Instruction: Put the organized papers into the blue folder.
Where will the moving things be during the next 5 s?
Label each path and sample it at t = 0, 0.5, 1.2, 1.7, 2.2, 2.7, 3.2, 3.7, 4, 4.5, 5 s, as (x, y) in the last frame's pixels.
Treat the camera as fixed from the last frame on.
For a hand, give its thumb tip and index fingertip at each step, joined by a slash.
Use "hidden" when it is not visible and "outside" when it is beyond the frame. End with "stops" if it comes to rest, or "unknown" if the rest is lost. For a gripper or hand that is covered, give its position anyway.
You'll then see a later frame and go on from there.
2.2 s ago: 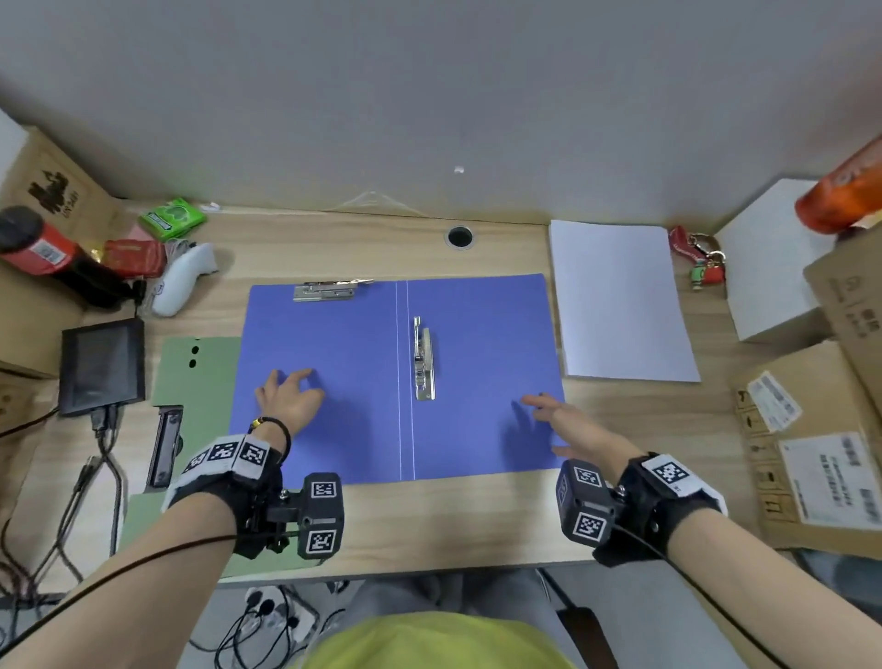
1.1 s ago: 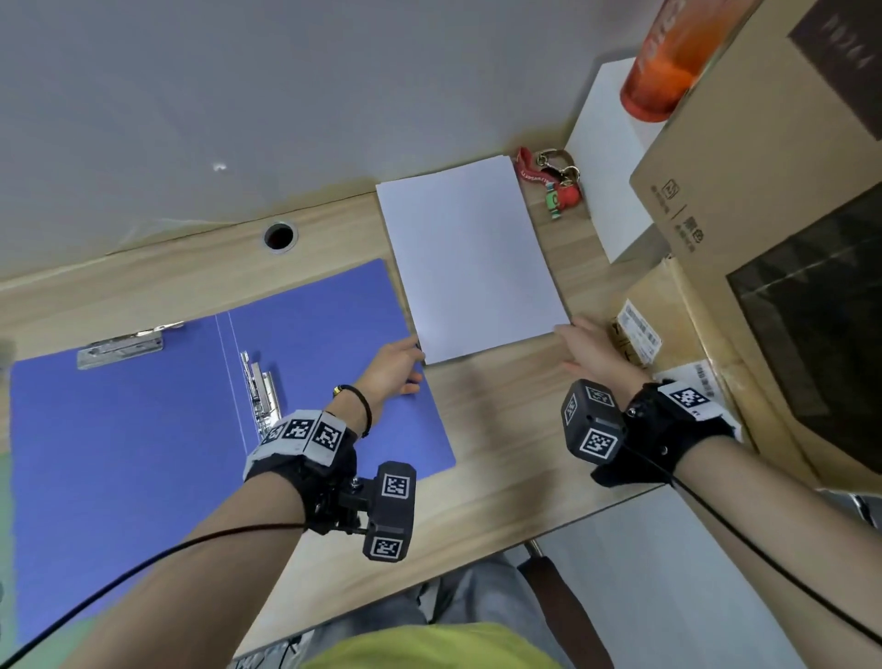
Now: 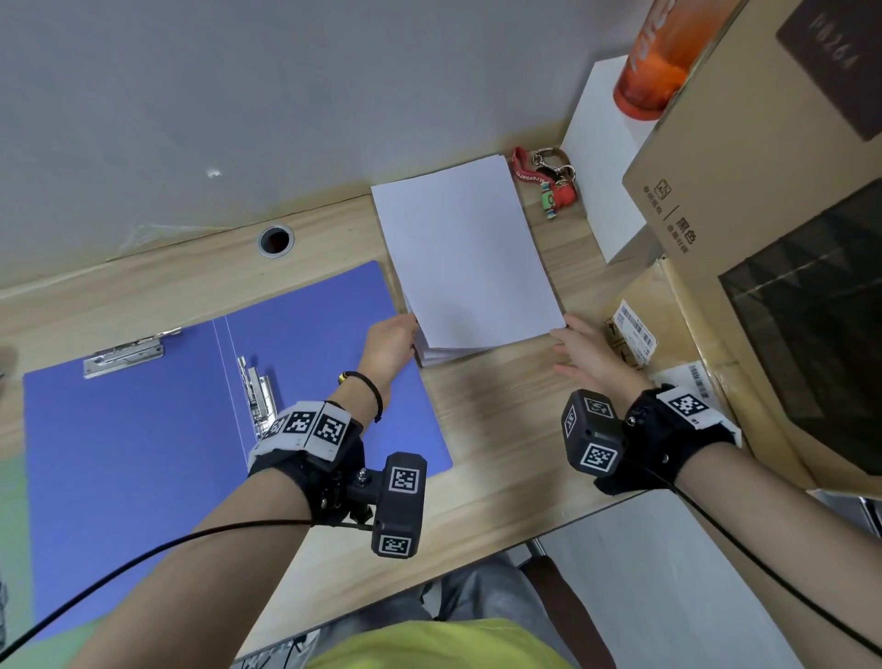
sheaf of white paper: (464, 254) (466, 251) (316, 242) (323, 362) (360, 405) (337, 401) (331, 397) (330, 395) (333, 394) (336, 385) (336, 385)
left hand: (413, 331)/(423, 329) (421, 339)/(419, 301) (220, 369)/(212, 317) (222, 386)/(248, 377) (221, 411)/(232, 396) (230, 404)/(234, 378) (230, 383)/(247, 388) (248, 427)/(248, 420) (267, 432)/(252, 430) (260, 409)/(259, 408) (392, 344)/(400, 335)
right hand: (555, 333)/(551, 318) (583, 326)/(565, 333) (369, 304)/(360, 288) (383, 378)/(382, 368) (398, 386)/(409, 368) (392, 378)/(407, 365) (383, 376)/(393, 363) (381, 374)/(392, 360) (383, 375)/(392, 362) (408, 380)/(405, 369) (541, 346)/(531, 339)

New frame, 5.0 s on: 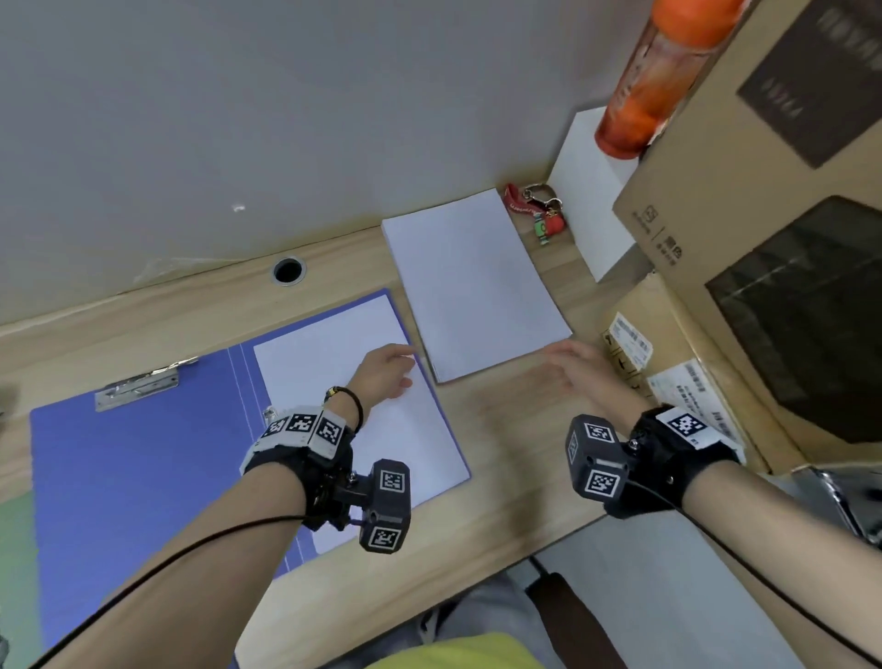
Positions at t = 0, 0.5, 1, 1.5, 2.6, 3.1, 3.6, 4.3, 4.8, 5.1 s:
sheaf of white paper: hidden (474, 279) (469, 279) (471, 276) (359, 286) (302, 394) (177, 528) (159, 506) (158, 503) (151, 501)
left hand: (409, 360)/(415, 352) (426, 357)/(433, 346) (422, 352)/(428, 344) (435, 341)/(438, 332) (305, 373)/(287, 319) (210, 400)/(226, 365) (98, 542)/(117, 529) (82, 530)/(96, 519) (82, 526)/(91, 513) (67, 503)/(71, 480)
right hand: (549, 356)/(539, 350) (546, 330)/(555, 307) (559, 320)/(553, 305) (545, 320)/(529, 301) (437, 318)/(420, 292) (377, 351)/(365, 339) (258, 471)/(243, 476) (249, 459)/(237, 456) (247, 459)/(232, 452) (228, 446)/(224, 448)

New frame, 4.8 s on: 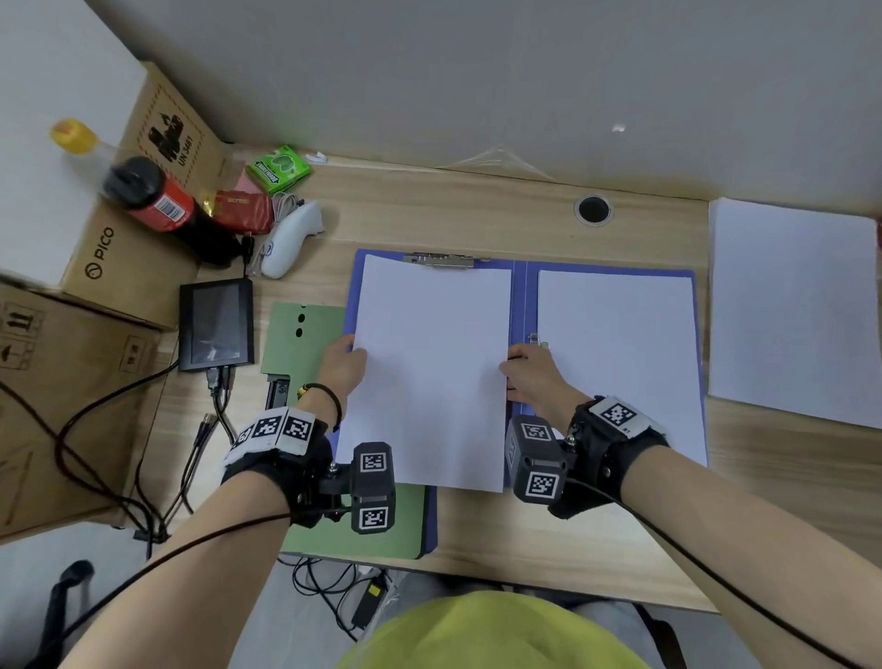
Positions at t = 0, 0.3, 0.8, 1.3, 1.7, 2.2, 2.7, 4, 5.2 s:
blue folder with metal clips: (522, 370) (522, 370) (522, 370) (522, 370) (522, 370) (522, 370) (521, 368) (596, 397) (597, 305)
left hand: (359, 355)/(369, 348) (362, 332)/(365, 314) (416, 293)/(407, 263) (486, 282)/(489, 254) (432, 240)/(450, 243) (405, 256)/(404, 256) (372, 275)/(376, 265) (594, 297)/(606, 271) (542, 326)/(516, 315)
right hand: (504, 372)/(495, 359) (497, 351)/(488, 351) (564, 326)/(556, 319) (571, 331)/(561, 358) (568, 325)/(559, 353) (570, 325)/(559, 351) (567, 324)/(556, 349) (587, 344)/(569, 308) (693, 386)/(677, 379)

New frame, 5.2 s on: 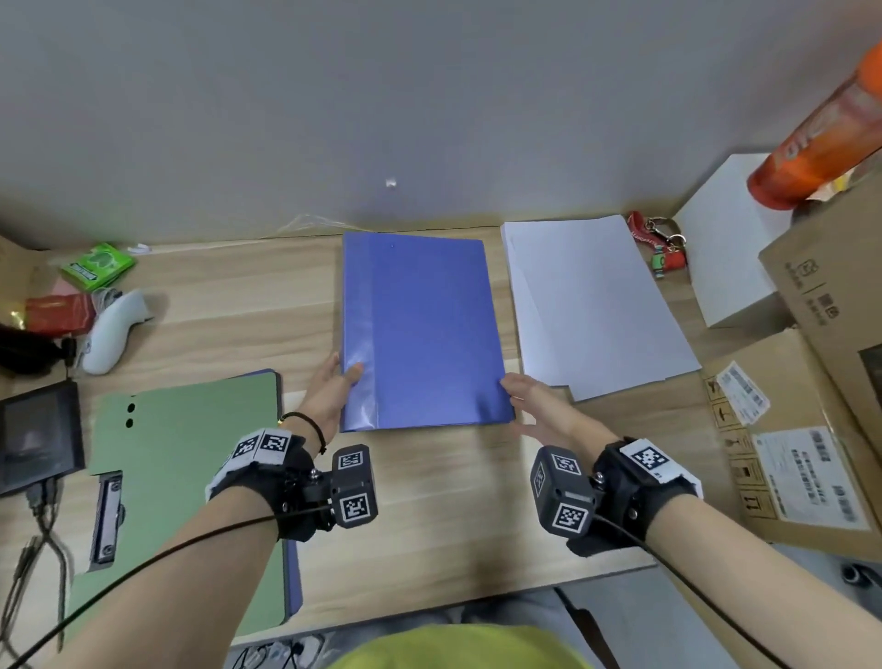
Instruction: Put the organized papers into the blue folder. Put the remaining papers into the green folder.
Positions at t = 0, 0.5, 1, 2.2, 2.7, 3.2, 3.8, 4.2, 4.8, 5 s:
blue folder with metal clips: (422, 331) (422, 264) stops
green folder with black inside: (186, 490) (186, 490) (186, 490) (186, 490) (186, 490) (152, 544) (194, 465) (377, 361) (392, 381) (363, 418)
left hand: (367, 362)/(352, 356) (399, 335)/(397, 316) (522, 347)/(511, 333) (242, 427)/(245, 407) (107, 565)/(89, 555) (124, 539)/(95, 537) (93, 461)/(127, 485) (397, 380)/(352, 331) (256, 355)/(297, 323) (178, 416)/(189, 410)
right hand: (498, 384)/(494, 380) (617, 339)/(610, 331) (649, 354)/(671, 348) (414, 398)/(405, 396) (296, 508)/(287, 504) (283, 511)/(274, 515) (309, 423)/(325, 421) (437, 364)/(416, 365) (544, 389)/(538, 397) (549, 413)/(533, 422)

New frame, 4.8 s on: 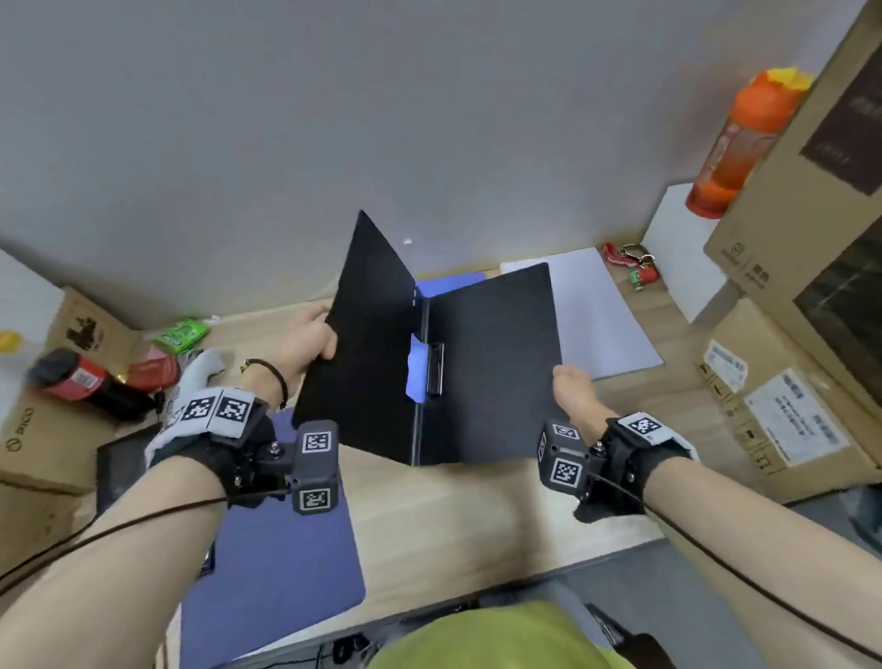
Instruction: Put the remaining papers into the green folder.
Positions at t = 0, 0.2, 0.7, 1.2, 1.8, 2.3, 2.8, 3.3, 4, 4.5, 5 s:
sheaf of white paper: hidden hidden hidden hidden (580, 302) (581, 300) (580, 300) (580, 301) (493, 312) (431, 303) (436, 321)
green folder with black inside: (427, 366) (408, 402) (409, 419) (385, 431) stops
left hand: (325, 352)/(354, 327) (264, 413)/(274, 404) (311, 484)/(290, 462) (400, 394)/(397, 382) (535, 362)/(544, 355) (539, 349)/(551, 345) (546, 352)/(553, 351) (563, 349)/(560, 337) (436, 386)/(445, 349) (378, 311)/(370, 289) (367, 317)/(381, 316)
right hand: (552, 374)/(546, 376) (561, 397)/(548, 404) (532, 427)/(528, 402) (541, 418)/(533, 406) (660, 357)/(659, 347) (650, 356)/(641, 345) (645, 351)/(633, 339) (652, 350)/(648, 341) (546, 358)/(535, 337) (496, 300)/(490, 284) (496, 314)/(483, 305)

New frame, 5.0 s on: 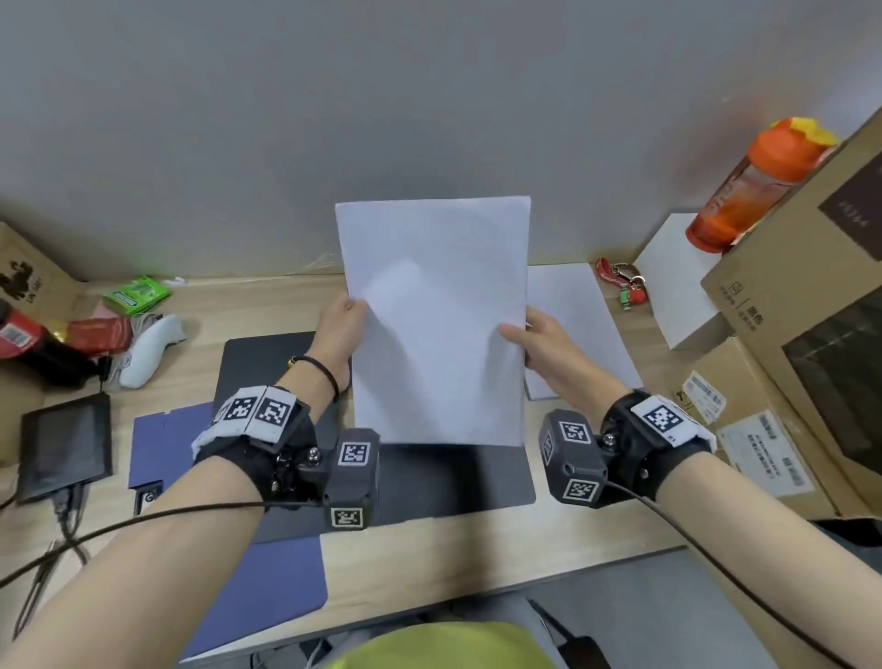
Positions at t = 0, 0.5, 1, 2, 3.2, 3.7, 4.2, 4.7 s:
sheaf of white paper: (437, 321) (485, 439) (481, 408) (465, 389) (433, 392) stops
green folder with black inside: (365, 448) (365, 448) (365, 448) (365, 448) (372, 421) (342, 415) (404, 385) (429, 403)
left hand: (362, 307)/(376, 307) (373, 409)/(371, 401) (396, 403)/(379, 393) (390, 398)/(379, 379) (227, 467)/(223, 456) (198, 456)/(208, 442) (377, 313)/(394, 315) (341, 414)/(344, 419)
right hand: (501, 323)/(489, 311) (528, 429)/(525, 422) (524, 400)/(519, 393) (510, 381)/(498, 374) (433, 417)/(428, 412) (386, 413)/(373, 399) (413, 327)/(402, 324) (514, 450)/(513, 444)

